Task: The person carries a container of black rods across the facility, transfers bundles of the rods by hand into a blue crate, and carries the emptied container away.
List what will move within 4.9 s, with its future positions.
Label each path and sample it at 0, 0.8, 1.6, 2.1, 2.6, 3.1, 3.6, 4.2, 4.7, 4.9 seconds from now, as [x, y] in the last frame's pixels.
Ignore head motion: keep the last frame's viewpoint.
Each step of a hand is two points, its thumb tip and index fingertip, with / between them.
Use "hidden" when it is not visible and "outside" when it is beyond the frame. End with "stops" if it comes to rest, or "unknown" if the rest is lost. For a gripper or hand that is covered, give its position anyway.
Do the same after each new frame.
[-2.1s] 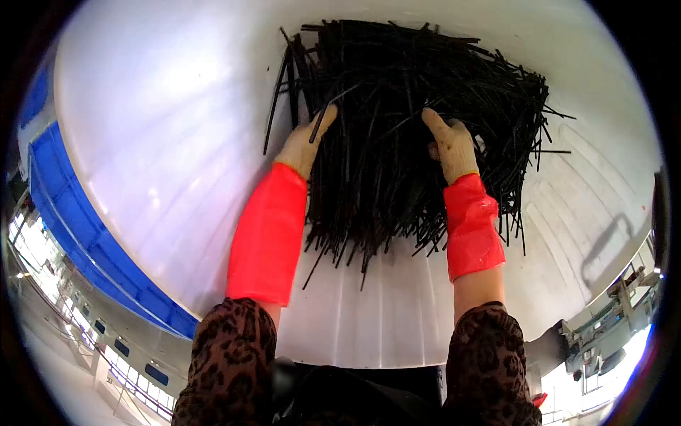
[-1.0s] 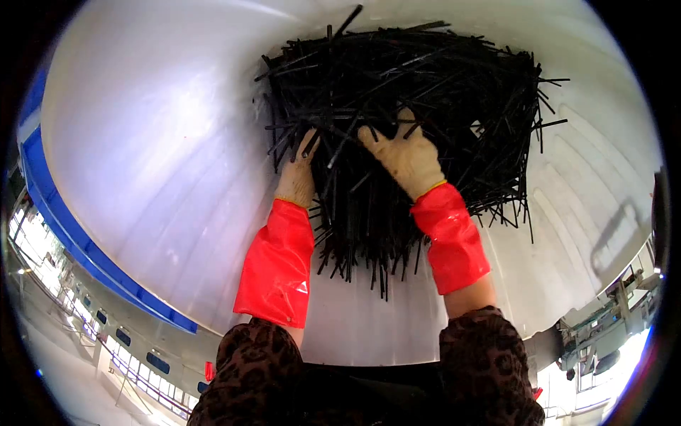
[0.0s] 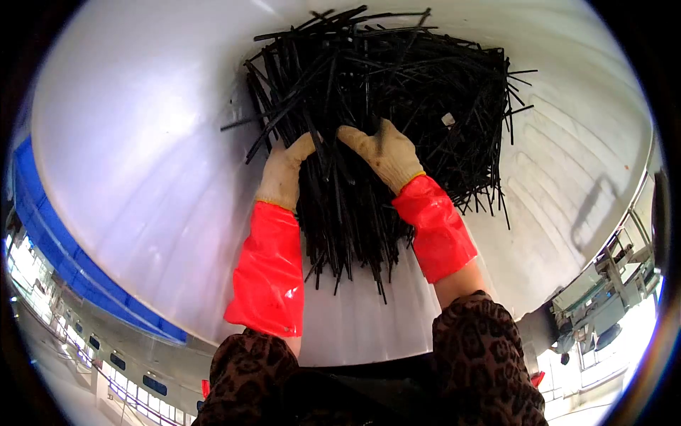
bundle of black rods: [335, 158] [381, 204] [380, 141] [380, 190] [378, 318] outside [35, 297] [87, 225] stops
left hand: [316, 149]/[315, 135] [396, 255]/[391, 226] [405, 214]/[389, 170] [382, 321]/[376, 273] outside/[354, 425] unknown
right hand: [356, 149]/[357, 134] [402, 237]/[411, 212] [416, 196]/[402, 183] [398, 265]/[382, 266] [380, 412]/[377, 401] unknown

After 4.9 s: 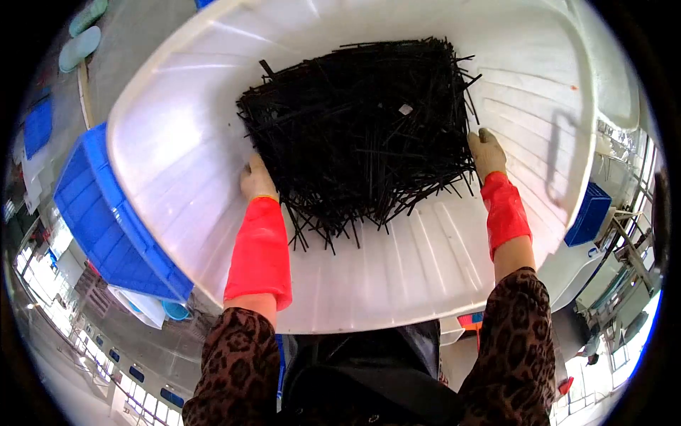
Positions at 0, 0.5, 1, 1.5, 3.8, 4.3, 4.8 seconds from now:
bundle of black rods: hidden [346, 139] [332, 131] [339, 139] [311, 217] [310, 154] [339, 118]
left hand: [253, 161]/[255, 171] [294, 136]/[278, 135] [270, 118]/[280, 119] [288, 145]/[290, 138] [304, 221]/[313, 203] [298, 178]/[314, 161] [333, 132]/[345, 117]
right hand: [472, 140]/[482, 138] [397, 145]/[398, 132] [388, 121]/[381, 114] [383, 129]/[369, 123] [329, 219]/[332, 198] [322, 173]/[319, 150] [353, 108]/[350, 96]

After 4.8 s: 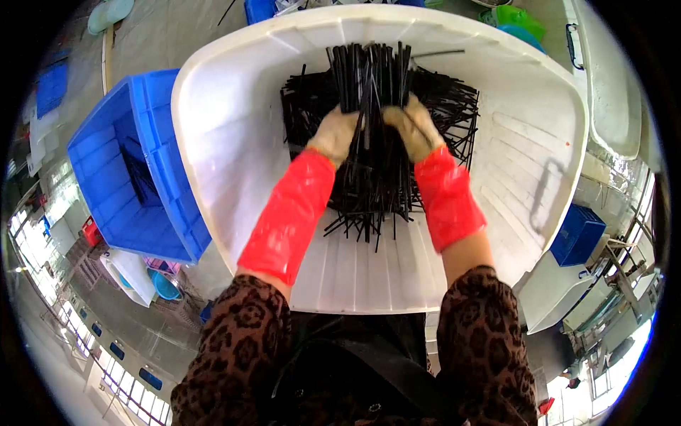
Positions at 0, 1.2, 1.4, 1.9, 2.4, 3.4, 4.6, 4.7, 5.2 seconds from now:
bundle of black rods: [372, 130] [47, 248] [72, 226] [85, 234] hidden hidden hidden hidden hidden
bundle of black rods: hidden hidden hidden hidden [360, 151] [336, 140] [345, 162] [345, 176] [343, 142]
left hand: [365, 141]/[376, 130] [65, 276]/[62, 268] [88, 240]/[84, 232] [81, 262]/[82, 247] [290, 154]/[277, 155] [301, 144]/[285, 147] [335, 177]/[330, 168] [339, 184]/[334, 179] [324, 154]/[323, 149]
right hand: [387, 125]/[385, 114] [47, 283]/[37, 271] [70, 245]/[66, 222] [146, 294]/[134, 274] [439, 130]/[451, 113] [405, 118]/[425, 104] [361, 181]/[357, 168] [355, 184]/[358, 175] [366, 147]/[373, 147]

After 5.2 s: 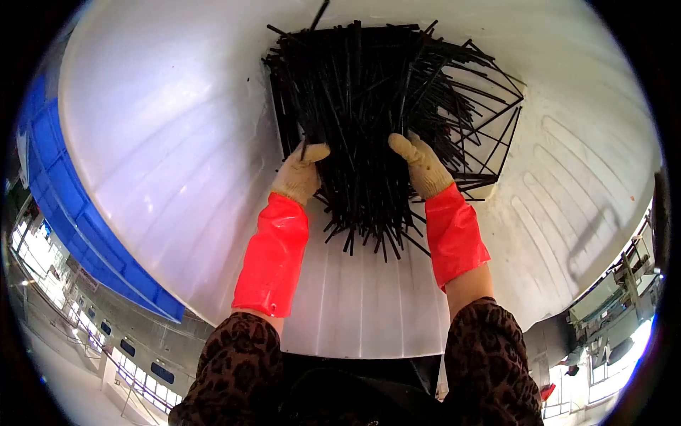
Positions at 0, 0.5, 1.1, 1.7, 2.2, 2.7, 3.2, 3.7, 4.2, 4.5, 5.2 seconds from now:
bundle of black rods: [360, 138] [375, 110] [399, 181] [445, 211] [450, 217] [380, 321] outside [34, 283] [65, 251] hidden hidden
white wrapper strip: hidden hidden hidden hidden hidden hidden hidden hidden [50, 218] [44, 200] [53, 186]
left hand: [331, 158]/[330, 146] [347, 130]/[357, 113] [405, 221]/[365, 138] [439, 247]/[402, 178] [414, 257]/[437, 232] [381, 345]/[379, 309] outside/[118, 424] [43, 311]/[36, 305] [62, 259]/[59, 253] [46, 216]/[51, 204] [61, 213]/[65, 208]
right hand: [396, 149]/[400, 142] [386, 124]/[394, 117] [404, 217]/[416, 176] [461, 255]/[461, 230] [454, 260]/[438, 232] [394, 331]/[388, 315] outside [32, 295]/[27, 279] [108, 314]/[103, 289] [46, 284]/[37, 274] [42, 275]/[34, 266]

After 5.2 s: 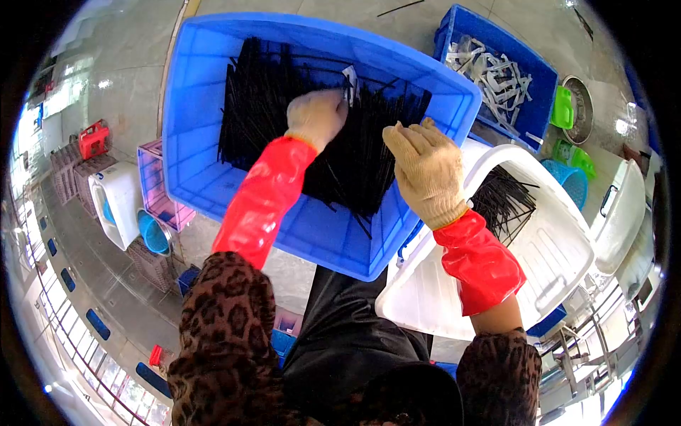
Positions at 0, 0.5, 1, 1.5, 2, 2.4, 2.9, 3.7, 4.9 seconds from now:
bundle of black rods: hidden hidden hidden [471, 197] [471, 197] [471, 197] [471, 197] [471, 197] [457, 194]
white wrapper strip: [350, 83] [343, 97] [416, 243] [446, 378] [615, 212] hidden hidden hidden hidden
white plastic spoon: hidden hidden hidden hidden [653, 222] [612, 172] hidden hidden hidden
left hand: [343, 112]/[336, 110] [331, 96]/[324, 95] [382, 260]/[382, 250] [417, 396]/[417, 388] [416, 344]/[416, 332] [435, 274]/[433, 253] [519, 275]/[515, 260] [443, 199]/[427, 192] [450, 194]/[436, 193]
right hand: [406, 160]/[396, 139] [403, 162]/[393, 145] [415, 230]/[419, 196] [453, 374]/[458, 363] [631, 240]/[631, 225] [615, 203]/[613, 200] [589, 237]/[579, 230] [506, 238]/[512, 238] [484, 206]/[489, 201]

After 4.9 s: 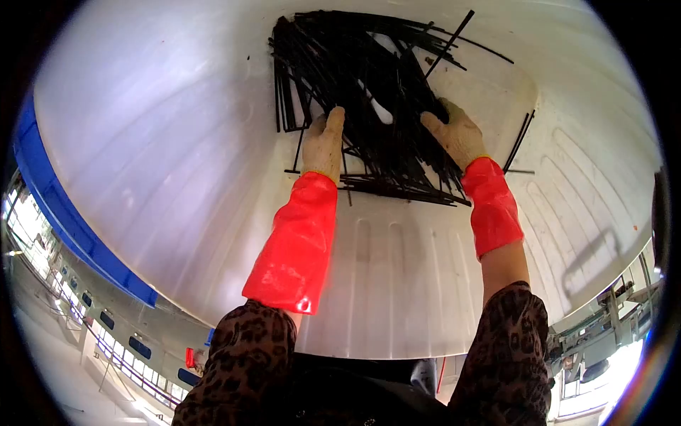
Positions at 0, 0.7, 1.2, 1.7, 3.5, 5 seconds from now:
bundle of black rods: [378, 112] [372, 117] [388, 149] [369, 124] [467, 220] [469, 337]
white plastic spoon: [378, 106] [377, 125] [386, 141] [372, 74] hidden hidden
left hand: [334, 121]/[322, 126] [362, 127]/[360, 120] [366, 177]/[380, 162] [367, 131]/[368, 125] [513, 411]/[514, 321] [483, 411]/[478, 374]
right hand: [430, 120]/[448, 106] [394, 149]/[404, 127] [415, 204]/[412, 188] [394, 160]/[388, 145] [470, 314]/[470, 307] [482, 392]/[485, 379]

